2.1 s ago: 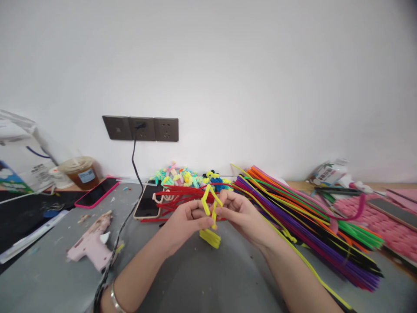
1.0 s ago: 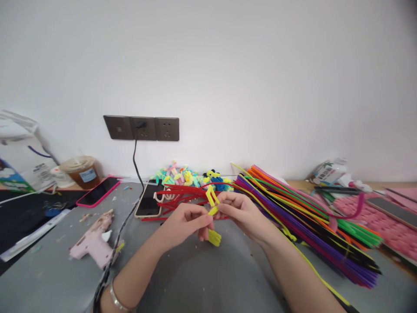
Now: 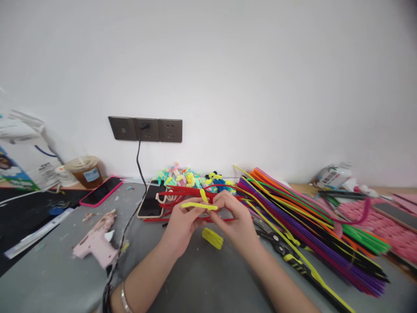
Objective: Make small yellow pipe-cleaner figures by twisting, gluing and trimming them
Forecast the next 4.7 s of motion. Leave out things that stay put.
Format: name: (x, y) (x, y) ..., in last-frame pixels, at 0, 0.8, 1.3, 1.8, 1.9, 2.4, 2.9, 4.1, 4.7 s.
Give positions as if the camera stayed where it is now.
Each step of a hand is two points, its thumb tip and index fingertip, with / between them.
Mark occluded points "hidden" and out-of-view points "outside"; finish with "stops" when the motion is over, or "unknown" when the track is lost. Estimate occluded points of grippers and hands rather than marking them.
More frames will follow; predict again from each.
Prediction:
short bent yellow pipe cleaner: (203, 204) (210, 203) (211, 210) (217, 224) (216, 217) (211, 204) (224, 210) (213, 205) (211, 202)
left hand: (210, 204)/(205, 202) (208, 202)/(203, 203) (221, 217)/(213, 220) (229, 231)/(218, 232) (227, 226)/(217, 228) (214, 217)/(216, 219) (222, 224)/(218, 228) (214, 210)/(215, 216) (214, 206)/(213, 214)
right hand: (211, 208)/(218, 217) (217, 206)/(221, 211) (216, 211)/(220, 215) (217, 214)/(222, 216) (216, 212)/(223, 213) (211, 204)/(213, 203) (224, 202)/(220, 207) (220, 202)/(216, 203) (212, 202)/(216, 206)

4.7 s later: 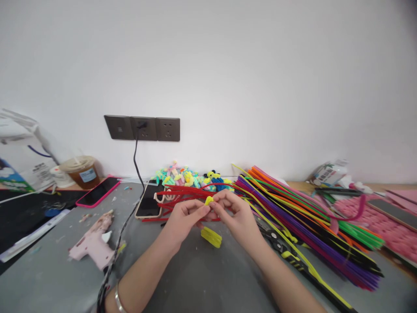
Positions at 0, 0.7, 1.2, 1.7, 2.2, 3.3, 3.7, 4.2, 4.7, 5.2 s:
short bent yellow pipe cleaner: (209, 201) (210, 201) (210, 211) (210, 217) (206, 209) (202, 203) (208, 204) (213, 209) (209, 218) (206, 212)
left hand: (212, 205)/(211, 213) (213, 204)/(210, 213) (212, 207)/(214, 215) (216, 216)/(210, 207) (211, 208)/(206, 205) (203, 198)/(198, 198) (207, 207)/(205, 206) (214, 212)/(212, 207) (217, 219)/(209, 215) (211, 206)/(205, 209)
right hand: (210, 201)/(215, 205) (213, 200)/(214, 205) (212, 204)/(217, 212) (209, 212)/(210, 218) (212, 206)/(208, 210) (209, 207)/(204, 206) (213, 202)/(211, 204) (213, 203)/(215, 210) (210, 208)/(210, 210) (210, 205)/(212, 211)

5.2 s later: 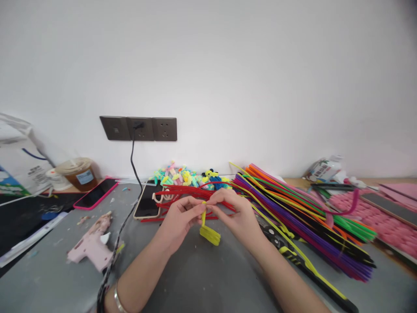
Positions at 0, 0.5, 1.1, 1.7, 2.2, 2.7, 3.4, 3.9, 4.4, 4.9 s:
short bent yellow pipe cleaner: (204, 211) (198, 205) (204, 200) (205, 203) (204, 206) (213, 199) (210, 199) (213, 195) (208, 202) (206, 204)
folded yellow pipe-cleaner bundle: (210, 235) (210, 235) (210, 235) (210, 235) (210, 235) (210, 235) (206, 206) (205, 204) (206, 207) (207, 208)
left hand: (208, 204)/(203, 208) (198, 197)/(195, 198) (205, 202)/(201, 199) (205, 205)/(202, 204) (205, 206)/(205, 209) (206, 241)/(209, 228) (207, 210)/(203, 203) (205, 209)/(203, 201) (206, 212)/(205, 203) (208, 213)/(206, 205)
right hand: (209, 204)/(210, 210) (204, 207)/(198, 206) (211, 202)/(206, 202) (209, 202)/(207, 205) (207, 204)/(207, 209) (215, 202)/(217, 205) (214, 199)/(214, 202) (216, 196)/(219, 200) (212, 202)/(214, 204) (209, 205)/(212, 207)

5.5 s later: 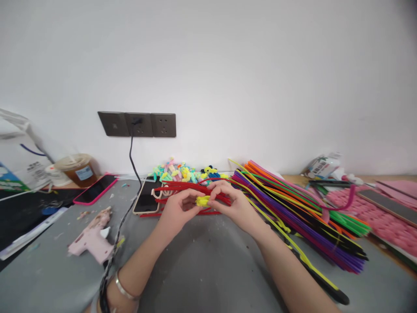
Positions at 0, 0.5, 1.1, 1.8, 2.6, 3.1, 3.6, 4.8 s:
left hand: (204, 207)/(204, 198) (203, 208)/(205, 200) (204, 204)/(204, 193) (201, 197)/(199, 191) (200, 197)/(199, 191) (200, 197)/(200, 193) (200, 195)/(201, 191) (206, 203)/(204, 190)
right hand: (208, 201)/(213, 203) (207, 202)/(215, 205) (207, 199)/(209, 192) (208, 199)/(206, 193) (206, 198)/(204, 193) (206, 198)/(205, 197) (207, 195)/(208, 194) (207, 196)/(204, 199)

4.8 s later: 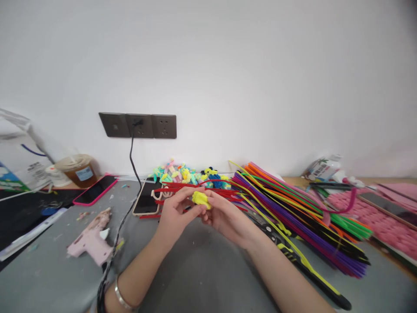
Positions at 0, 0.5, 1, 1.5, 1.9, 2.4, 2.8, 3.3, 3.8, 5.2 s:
folded yellow pipe-cleaner bundle: (201, 200) (203, 206) (195, 194) (190, 187) (168, 178) (208, 221) (208, 225) (209, 225) (211, 226) (211, 220)
left hand: (206, 205)/(205, 192) (208, 212)/(209, 200) (199, 196)/(195, 187) (190, 191)/(186, 180) (171, 179)/(164, 173) (208, 226)/(213, 207) (208, 228)/(210, 216) (209, 227)/(205, 215) (211, 230)/(209, 227) (206, 222)/(211, 217)
right hand: (207, 197)/(204, 200) (209, 208)/(208, 205) (199, 206)/(201, 192) (213, 191)/(214, 180) (271, 170)/(277, 166) (272, 172)/(277, 168) (247, 174)/(246, 177) (206, 221)/(209, 218) (208, 218)/(211, 219) (251, 194)/(250, 189)

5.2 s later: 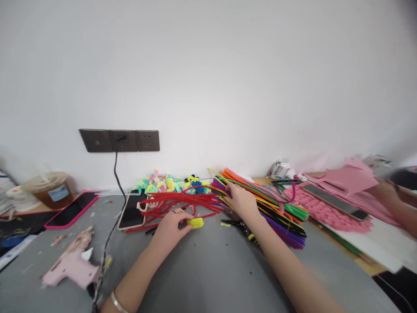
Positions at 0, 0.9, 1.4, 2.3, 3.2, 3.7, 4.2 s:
folded yellow pipe-cleaner bundle: (195, 223) (197, 227) (199, 227) (199, 227) (192, 214) (194, 209) (195, 209)
long yellow pipe cleaner: hidden (231, 173) (218, 182) (209, 178) (218, 177) (214, 178) (213, 180)
left hand: (191, 227)/(196, 222) (194, 232)/(195, 220) (193, 220)/(193, 222) (201, 219)/(199, 228) (187, 219)/(190, 215) (196, 214)/(194, 213) (197, 214)/(193, 211)
right hand: (228, 196)/(227, 192) (227, 171)/(227, 180) (201, 194)/(199, 196) (198, 201)/(193, 210) (207, 191)/(204, 200) (204, 194)/(204, 201) (201, 200)/(204, 202)

